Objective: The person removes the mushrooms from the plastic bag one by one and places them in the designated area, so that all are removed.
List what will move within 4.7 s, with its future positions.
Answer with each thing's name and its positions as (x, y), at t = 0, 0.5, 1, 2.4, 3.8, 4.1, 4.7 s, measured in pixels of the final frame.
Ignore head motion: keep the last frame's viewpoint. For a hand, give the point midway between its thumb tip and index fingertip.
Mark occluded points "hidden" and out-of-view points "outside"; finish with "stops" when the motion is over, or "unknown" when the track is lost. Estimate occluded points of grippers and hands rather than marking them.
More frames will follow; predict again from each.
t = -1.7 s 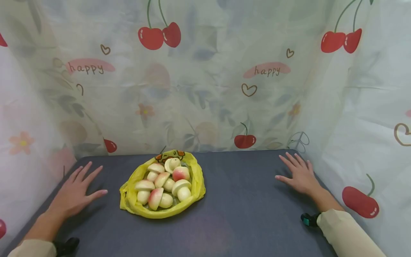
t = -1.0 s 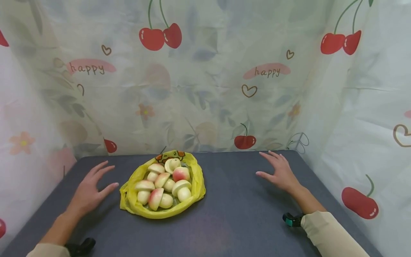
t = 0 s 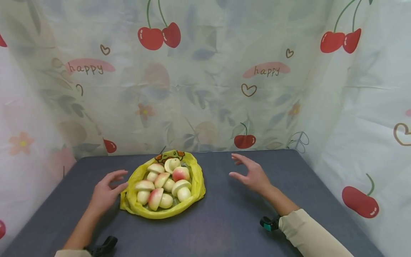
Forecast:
cream and pink toy mushroom: (182, 190) (182, 190) (182, 190) (182, 190) (176, 193) (175, 191) (178, 174)
left hand: (131, 175) (135, 176) (138, 180) (139, 183) stops
right hand: (230, 164) (213, 166) (198, 171) (178, 188) (175, 191) (175, 189) (177, 174)

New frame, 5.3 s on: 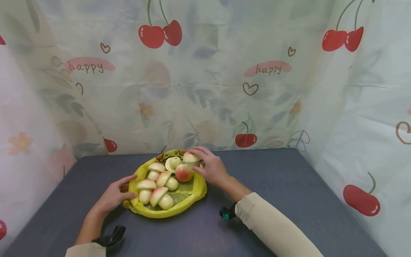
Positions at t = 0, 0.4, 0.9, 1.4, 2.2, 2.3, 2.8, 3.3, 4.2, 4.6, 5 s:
cream and pink toy mushroom: (191, 159) (205, 154) (213, 159) stops
right hand: (191, 159) (203, 153) (211, 155) (212, 154) (212, 154) (212, 154) (215, 155) (209, 158) (189, 163) (183, 169) (183, 173)

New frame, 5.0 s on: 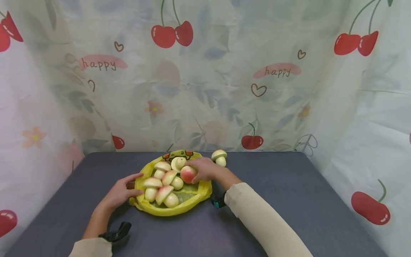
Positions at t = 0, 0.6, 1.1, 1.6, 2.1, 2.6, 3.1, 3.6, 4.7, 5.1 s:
red-capped toy mushroom: (189, 174) (189, 171) (197, 164) (214, 153) (229, 149) (239, 154) (239, 156) (235, 157) stops
right hand: (189, 172) (190, 170) (198, 164) (213, 154) (229, 148) (237, 152) (237, 154) (234, 157) (237, 158) (238, 158)

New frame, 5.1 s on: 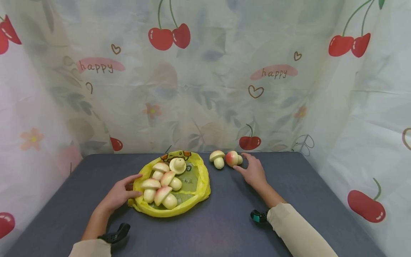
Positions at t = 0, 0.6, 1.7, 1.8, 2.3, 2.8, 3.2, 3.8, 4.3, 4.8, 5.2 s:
cream toy mushroom: (178, 166) (178, 166) (178, 166) (178, 166) (178, 166) (177, 165) (178, 167) (185, 165) (195, 166) (208, 166) (220, 162)
right hand: (236, 159) (227, 158) (188, 152) (187, 153) (179, 157) (176, 164) (178, 166) (185, 163) (196, 164) (209, 164) (222, 159)

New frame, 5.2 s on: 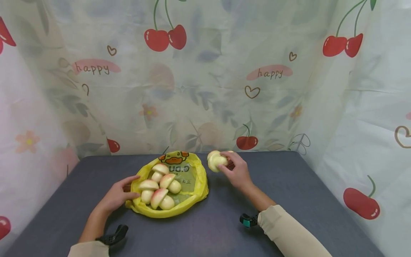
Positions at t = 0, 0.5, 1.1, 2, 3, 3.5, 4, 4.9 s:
cream toy mushroom: (217, 161) (230, 150) (241, 142) (254, 154) (250, 156) stops
right hand: (219, 159) (230, 148) (242, 141) (253, 151) (247, 159) (247, 162) (248, 159) (228, 149)

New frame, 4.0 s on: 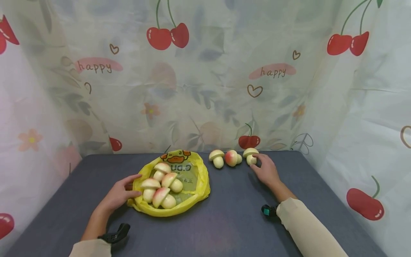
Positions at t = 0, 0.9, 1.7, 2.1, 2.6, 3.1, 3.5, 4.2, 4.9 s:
cream and pink toy mushroom: (172, 183) (172, 183) (172, 183) (172, 183) (172, 183) (171, 183) (171, 185) (180, 177) (204, 154)
right hand: (250, 159) (230, 149) (200, 155) (190, 162) (178, 172) (171, 179) (170, 181) (178, 174) (203, 151)

